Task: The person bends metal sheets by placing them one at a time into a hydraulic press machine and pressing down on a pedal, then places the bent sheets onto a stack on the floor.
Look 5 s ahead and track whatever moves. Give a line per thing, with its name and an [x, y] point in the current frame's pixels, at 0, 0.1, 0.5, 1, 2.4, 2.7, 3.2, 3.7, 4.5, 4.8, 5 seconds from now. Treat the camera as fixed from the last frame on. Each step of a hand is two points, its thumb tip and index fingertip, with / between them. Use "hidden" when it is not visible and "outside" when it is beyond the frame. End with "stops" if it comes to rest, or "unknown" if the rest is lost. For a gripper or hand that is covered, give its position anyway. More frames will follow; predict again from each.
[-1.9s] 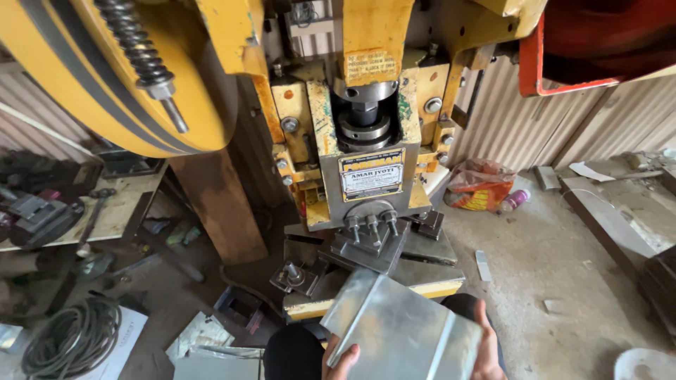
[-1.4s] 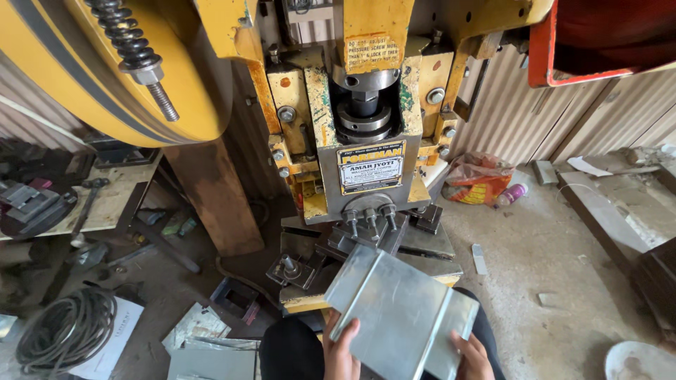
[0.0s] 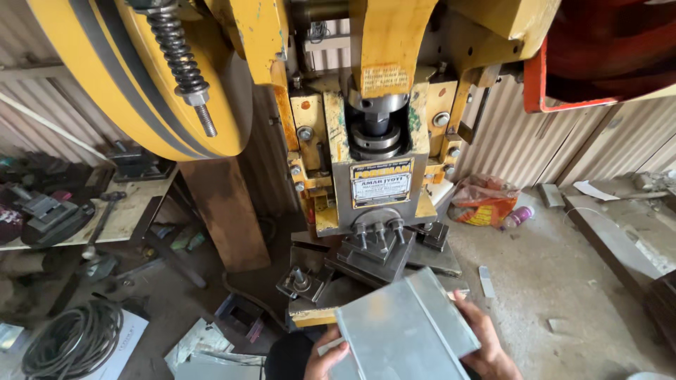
ribbed galvanized metal sheet: [404, 332] [393, 329] [383, 315] [389, 301] outside outside outside outside hidden hidden hidden
ribbed galvanized metal sheet: hidden hidden hidden outside outside outside outside outside [308, 375] [401, 340] [421, 331]
left hand: [338, 338]/[349, 319] [337, 343]/[344, 324] [347, 336]/[341, 314] [356, 318]/[350, 293] outside outside outside outside [258, 351]/[263, 341] [336, 328]/[344, 319] [359, 301]/[364, 309]
right hand: [459, 293]/[436, 301] [472, 295]/[434, 301] [434, 320]/[420, 309] [436, 301]/[428, 295] [400, 378]/outside [401, 379]/outside [402, 376]/outside [400, 375]/outside outside [463, 362]/[452, 364] [472, 360]/[459, 364]

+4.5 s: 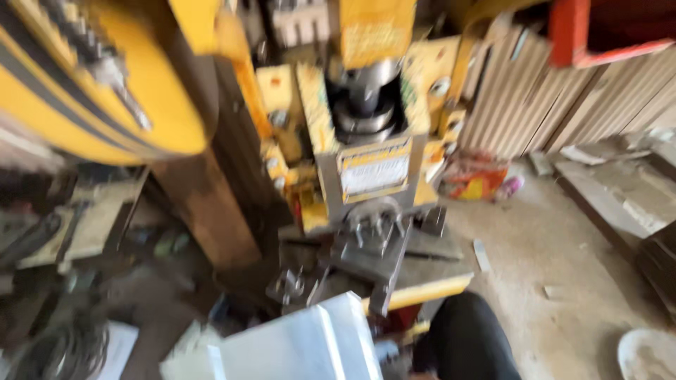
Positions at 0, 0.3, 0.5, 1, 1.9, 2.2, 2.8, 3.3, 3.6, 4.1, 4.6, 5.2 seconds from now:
ribbed galvanized metal sheet: [294, 348] [390, 308] [411, 298] [408, 262] [410, 314] [391, 302] [384, 269] [381, 272] [391, 318] [403, 273] [403, 261] [400, 257]
left hand: [239, 327]/[245, 316] [321, 300]/[330, 289] [345, 270]/[350, 277] [374, 334]/[368, 312] [305, 312]/[308, 292] [326, 345]/[335, 313] [350, 302]/[351, 287] [329, 297]/[346, 282] [317, 316]/[338, 304] [359, 287]/[350, 279] [366, 266]/[353, 267] [366, 263]/[345, 281]
right hand: [412, 344]/[404, 343] [450, 321]/[438, 323] [459, 319]/[445, 323] [455, 288]/[436, 292] [454, 317]/[446, 312] [467, 267]/[424, 272] [415, 261]/[411, 253] [415, 260]/[411, 252] [410, 288]/[400, 281] [477, 285]/[432, 284] [453, 259]/[445, 256] [448, 258]/[440, 256]

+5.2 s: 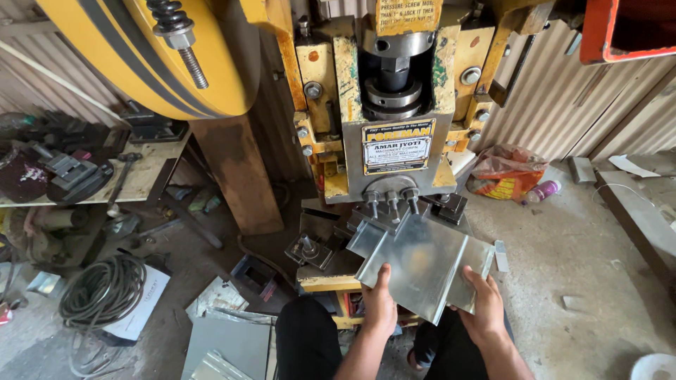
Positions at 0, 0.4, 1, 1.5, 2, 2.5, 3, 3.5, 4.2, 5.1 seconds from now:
ribbed galvanized metal sheet: [418, 264] [418, 261] [419, 298] [385, 289] [393, 274] [386, 282] outside hidden hidden hidden
ribbed galvanized metal sheet: [219, 368] [219, 368] [219, 368] [219, 368] [219, 368] [219, 368] [219, 368] outside outside [347, 310]
left hand: [385, 268]/[365, 284] [386, 266]/[365, 278] [333, 320]/[382, 301] [349, 331]/[350, 297] [364, 293]/[361, 275] [351, 308]/[353, 288] outside outside/[251, 372] outside [294, 336]/[297, 329]
right hand: [468, 271]/[461, 267] [469, 268]/[461, 263] [474, 289]/[467, 287] [496, 279]/[444, 274] [437, 274]/[430, 267] [446, 280]/[417, 277] [413, 308]/[390, 331] [418, 316]/[401, 331] [425, 323]/[409, 336] [451, 368]/[413, 356]

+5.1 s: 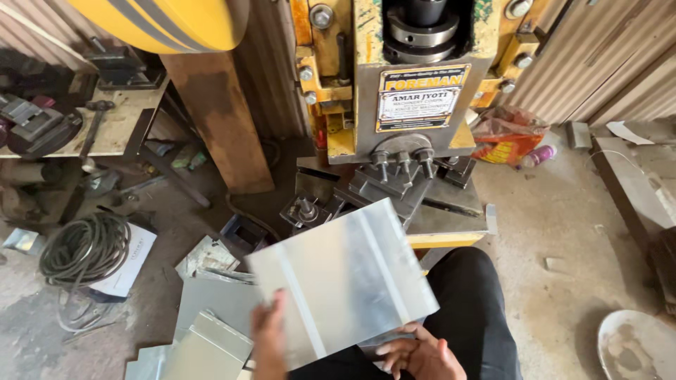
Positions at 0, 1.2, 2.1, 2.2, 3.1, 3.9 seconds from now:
ribbed galvanized metal sheet: [342, 281] [396, 247] [410, 264] [413, 259] [406, 277] [398, 256]
left hand: [283, 305]/[286, 298] [318, 285]/[321, 286] [379, 273]/[375, 262] [383, 262]/[376, 255] [300, 277]/[360, 264] [357, 277]/[357, 260]
right hand: [442, 338]/[404, 325] [429, 253]/[425, 241] [490, 282]/[458, 268] [465, 276]/[456, 265] [453, 274]/[441, 262] [451, 269]/[423, 261]

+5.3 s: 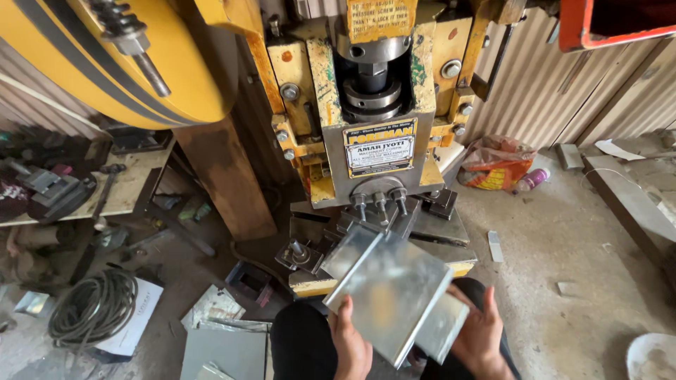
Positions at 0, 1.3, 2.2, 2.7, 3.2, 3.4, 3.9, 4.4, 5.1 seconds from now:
ribbed galvanized metal sheet: [393, 293] [356, 312] outside hidden hidden hidden hidden hidden hidden
ribbed galvanized metal sheet: [215, 373] [215, 373] outside outside [196, 379] [288, 351] [409, 317] [403, 351] [379, 277]
left hand: [346, 298]/[347, 289] [302, 321]/[314, 310] outside outside outside [222, 356]/[227, 344] [353, 316]/[347, 300] [379, 363]/[380, 340] outside/[315, 368]
right hand: [488, 284]/[436, 283] [393, 336]/[385, 331] [371, 353]/[368, 363] [397, 345]/[387, 355] [385, 358]/[376, 362] [387, 377]/[369, 372] [452, 359]/[447, 344] [463, 355]/[445, 333] [426, 266]/[419, 259]

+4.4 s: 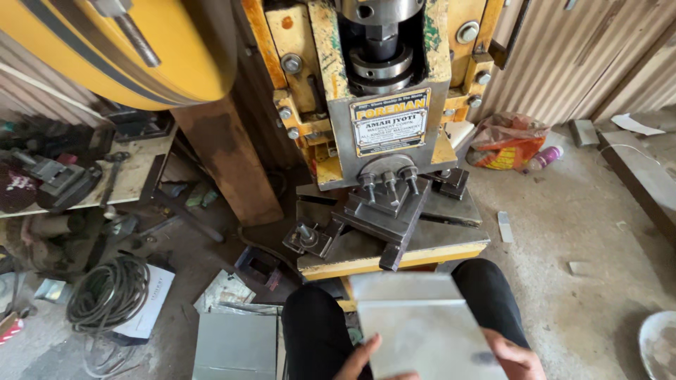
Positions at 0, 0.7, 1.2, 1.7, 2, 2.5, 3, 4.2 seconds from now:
ribbed galvanized metal sheet: [420, 332] [395, 261] [395, 262] [417, 313] [417, 278] [428, 244] [434, 271] [400, 259]
left hand: [396, 348]/[396, 326] [341, 367]/[332, 353] [297, 348]/[297, 335] [357, 306]/[366, 292] [374, 288]/[369, 283] [387, 250]/[374, 250] [378, 288]/[396, 268] [369, 289]/[368, 277]
right hand: [481, 339]/[462, 319] [441, 251]/[433, 244] [442, 252]/[434, 243] [441, 265]/[422, 277] [521, 283]/[451, 276] [470, 256]/[460, 252] [481, 282]/[473, 276] [436, 265]/[429, 258]

